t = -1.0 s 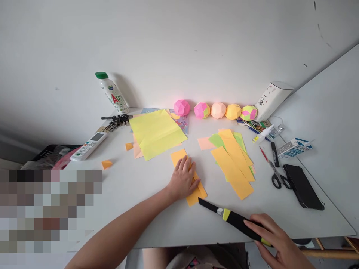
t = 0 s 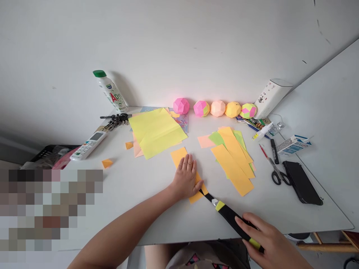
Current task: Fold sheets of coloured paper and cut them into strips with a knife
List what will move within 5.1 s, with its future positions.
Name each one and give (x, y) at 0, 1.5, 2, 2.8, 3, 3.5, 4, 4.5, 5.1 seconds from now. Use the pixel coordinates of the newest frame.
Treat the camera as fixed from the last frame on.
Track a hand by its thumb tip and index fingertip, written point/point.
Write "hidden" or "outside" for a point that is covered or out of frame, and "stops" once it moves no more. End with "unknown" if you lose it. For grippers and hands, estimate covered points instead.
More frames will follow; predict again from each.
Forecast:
black and yellow utility knife: (229, 214) (221, 193) (219, 189) (221, 196) (216, 189) (214, 183) (209, 175) (207, 172) (234, 152)
wide orange paper strip: (190, 176) (190, 176) (190, 176) (193, 187) (193, 187) (194, 186) stops
right hand: (249, 237)/(234, 220) (239, 206)/(225, 195) (234, 201)/(220, 191) (238, 210)/(223, 198) (233, 202)/(219, 192) (226, 193)/(214, 183) (220, 186)/(210, 176) (216, 180)/(207, 171) (240, 164)/(235, 153)

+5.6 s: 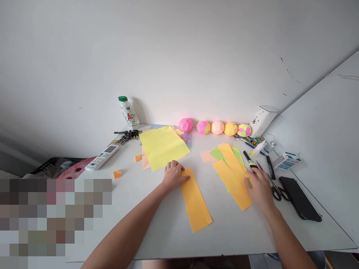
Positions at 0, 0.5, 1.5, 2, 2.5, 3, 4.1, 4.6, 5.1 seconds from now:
black and yellow utility knife: (254, 167) (259, 174) stops
wide orange paper strip: (195, 200) (195, 195) (199, 176) (199, 176) (201, 176) (210, 171) (237, 164) (239, 160) (239, 160)
thin orange paper offcut: hidden hidden (199, 169) (217, 168) hidden hidden hidden hidden hidden
large yellow paper sheet: (164, 147) (164, 147) (164, 147) (164, 147) (164, 147) (164, 147) (166, 146) (169, 146) (172, 146)
peach paper sheet: (145, 161) (145, 161) (145, 161) (145, 161) (145, 161) (145, 161) hidden hidden (162, 162)
left hand: (188, 175)/(184, 170) (187, 174)/(185, 170) (182, 167)/(183, 167) (180, 164)/(180, 165) (182, 164)/(182, 166) (183, 161)/(182, 164) (155, 155)/(145, 151) (164, 157)/(152, 151) (161, 154)/(158, 151)
right hand: (244, 178)/(241, 175) (201, 192)/(201, 190) (210, 181)/(207, 180) (223, 175)/(220, 179) (217, 173)/(214, 172) (213, 178)/(210, 180) (230, 166)/(228, 164) (226, 168)/(224, 168) (225, 168)/(223, 168)

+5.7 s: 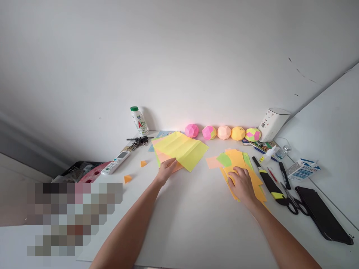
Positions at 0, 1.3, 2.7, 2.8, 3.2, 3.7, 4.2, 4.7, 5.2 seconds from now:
black and yellow utility knife: (269, 182) (269, 182) (269, 182) (269, 182) (269, 182) (269, 182) (269, 181) (266, 195) (244, 258)
large yellow paper sheet: (181, 150) (168, 224) (180, 223) (180, 222) (180, 221) (179, 220) (178, 219) stops
peach paper sheet: (175, 164) (174, 153) stops
left hand: (177, 160)/(178, 159) (141, 191)/(150, 182) (203, 196)/(197, 181) (204, 197)/(199, 182) (203, 195)/(200, 180) (202, 194)/(199, 179) (201, 191)/(198, 177) (200, 190)/(198, 177) (198, 186)/(197, 179)
right hand: (231, 176)/(228, 177) (223, 194)/(211, 180) (208, 205)/(202, 196) (209, 207)/(202, 198) (212, 207)/(201, 199) (226, 237)/(219, 239) (267, 190)/(270, 183) (273, 206)/(267, 193) outside/(252, 258)

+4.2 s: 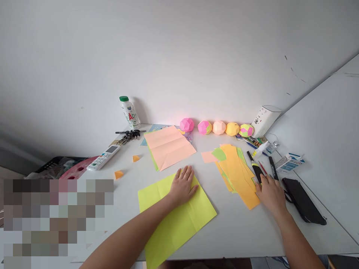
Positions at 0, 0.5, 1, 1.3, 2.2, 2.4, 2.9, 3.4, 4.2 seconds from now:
black and yellow utility knife: (260, 174) (258, 187) (239, 244) (238, 242) (243, 239) (244, 241) (241, 240) (242, 239) (239, 230)
left hand: (198, 185)/(194, 171) (197, 183)/(194, 172) (195, 180)/(193, 173) (194, 180)/(193, 174) (207, 192)/(196, 177) (206, 192)/(197, 177) (211, 196)/(198, 178) stops
right hand: (258, 182)/(261, 176) (264, 196)/(259, 185) (258, 258)/(245, 243) (258, 258)/(245, 242) (265, 264)/(249, 247) (268, 267)/(249, 250) (262, 266)/(244, 247) (265, 263)/(246, 244) (261, 250)/(242, 233)

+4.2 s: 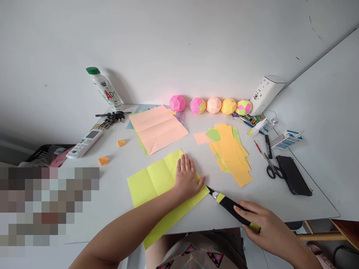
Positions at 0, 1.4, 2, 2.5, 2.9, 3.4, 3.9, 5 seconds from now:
black and yellow utility knife: (229, 205) (222, 191) (214, 193) (212, 189) (207, 179) (203, 171) (201, 167) (230, 150)
left hand: (204, 176)/(191, 159) (204, 175)/(191, 159) (190, 168)/(192, 159) (190, 167)/(190, 155) (191, 167)/(190, 154) (191, 168)/(188, 153) (191, 168)/(188, 153) (188, 163)/(184, 149)
right hand: (249, 221)/(233, 207) (238, 202)/(223, 192) (227, 208)/(214, 196) (225, 203)/(213, 191) (220, 190)/(209, 179) (215, 183)/(206, 172) (210, 176)/(202, 166) (234, 162)/(231, 150)

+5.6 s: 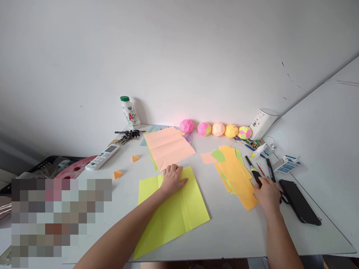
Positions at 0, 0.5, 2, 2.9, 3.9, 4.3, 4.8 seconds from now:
large yellow paper sheet: (171, 209) (166, 210) (178, 205) stops
yellow paper strip: hidden (198, 204) (239, 169) stops
left hand: (185, 177)/(183, 170) (185, 177)/(185, 175) (198, 195)/(195, 177) (199, 196)/(198, 175) (193, 181)/(195, 176) stops
right hand: (256, 182)/(254, 176) (200, 188)/(198, 174) (208, 187)/(205, 188) (200, 200)/(195, 191) (199, 186)/(193, 184) (196, 178)/(191, 176) (199, 184)/(196, 185)

